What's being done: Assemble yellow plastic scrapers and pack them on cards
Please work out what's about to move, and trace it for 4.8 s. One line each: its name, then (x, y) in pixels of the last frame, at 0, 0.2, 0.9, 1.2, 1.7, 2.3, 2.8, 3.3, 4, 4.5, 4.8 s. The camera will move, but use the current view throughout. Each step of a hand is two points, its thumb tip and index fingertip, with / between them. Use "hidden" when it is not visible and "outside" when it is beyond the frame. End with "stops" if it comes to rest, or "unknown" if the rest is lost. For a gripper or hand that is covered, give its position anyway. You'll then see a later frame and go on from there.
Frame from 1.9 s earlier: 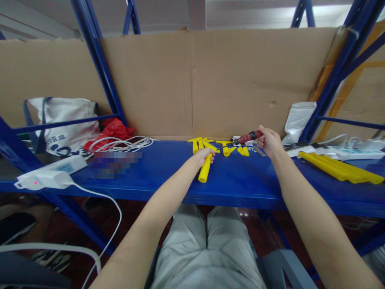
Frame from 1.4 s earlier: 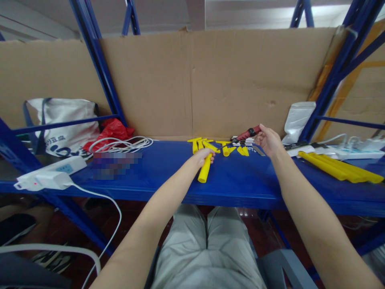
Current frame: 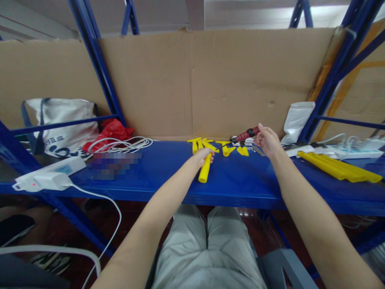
red and black screwdriver: (242, 137) (242, 138) (241, 137) (242, 138) (241, 138) (241, 137) (245, 139) (240, 145) (222, 159) stops
left hand: (215, 152)/(214, 149) (214, 152)/(214, 149) (214, 152)/(215, 150) (213, 152)/(214, 150) (214, 152)/(214, 149) (214, 152)/(214, 150) (213, 150)/(214, 148) (214, 150)/(214, 147) (214, 150)/(212, 144) (213, 153)/(219, 140) (213, 154)/(222, 145)
right hand: (257, 122)/(261, 131) (256, 123)/(261, 131) (255, 123)/(260, 131) (254, 125)/(259, 131) (254, 125)/(257, 131) (253, 124)/(258, 132) (258, 123)/(264, 131) (249, 130)/(255, 135) (229, 154)/(236, 159) (256, 152)/(253, 152) (256, 153)/(252, 149)

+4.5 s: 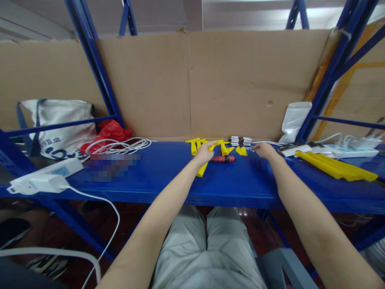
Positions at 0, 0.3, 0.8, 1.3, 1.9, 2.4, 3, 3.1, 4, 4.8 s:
yellow plastic scraper: (205, 162) (205, 163) (219, 149) (219, 148) (220, 148) (221, 147) (222, 148) (222, 148) (222, 147) (217, 146)
left hand: (212, 153)/(218, 141) (212, 155)/(221, 145) (214, 156)/(224, 152) (216, 156)/(224, 151) (215, 155)/(224, 150) (217, 155)/(226, 148) (217, 156)/(227, 150) (217, 156)/(227, 150) (216, 154)/(225, 147) (216, 153)/(226, 142)
right hand: (255, 152)/(252, 151) (255, 153)/(251, 148) (251, 151)/(247, 148) (249, 150)/(247, 151) (249, 153)/(247, 154) (228, 148)/(229, 149) (228, 150)/(228, 153) (228, 151)/(228, 153) (227, 149)/(229, 153) (245, 143)/(241, 146)

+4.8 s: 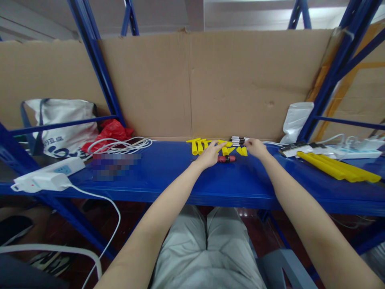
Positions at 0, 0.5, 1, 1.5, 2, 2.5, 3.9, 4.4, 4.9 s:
red and black screwdriver: (221, 159) (221, 159) (221, 159) (221, 159) (221, 159) (221, 159) (221, 159) (229, 149) (239, 142)
yellow plastic scraper: (218, 146) (212, 156) (212, 156) (214, 158) (215, 161) (216, 162) (211, 159) stops
left hand: (217, 153)/(227, 142) (218, 148)/(215, 135) (218, 149)/(215, 137) (221, 151)/(219, 140) (223, 154)/(224, 144) (226, 158)/(227, 146) (216, 150)/(213, 141) (211, 149)/(208, 140) (212, 151)/(210, 144)
right hand: (246, 144)/(242, 146) (256, 153)/(252, 150) (256, 153)/(253, 152) (256, 154)/(253, 155) (248, 149)/(245, 148) (228, 145)/(232, 144) (229, 162)/(233, 164) (235, 145)/(238, 150) (252, 128)/(253, 134)

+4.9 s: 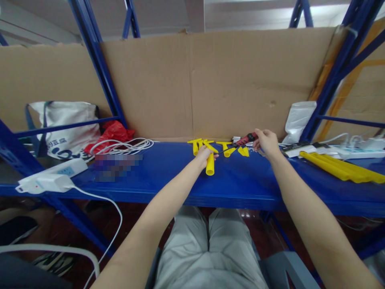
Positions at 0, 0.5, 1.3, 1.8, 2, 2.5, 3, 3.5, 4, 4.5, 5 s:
red and black screwdriver: (241, 142) (241, 138) (241, 137) (240, 137) (240, 137) stops
right hand: (254, 129)/(255, 134) (258, 123)/(254, 130) (257, 125)/(254, 129) (253, 127)/(251, 129) (254, 126)/(251, 129) (253, 129)/(250, 127) (256, 123)/(255, 130) (255, 124)/(259, 132) (255, 123)/(254, 129) (255, 124)/(254, 131) (255, 122)/(257, 132)

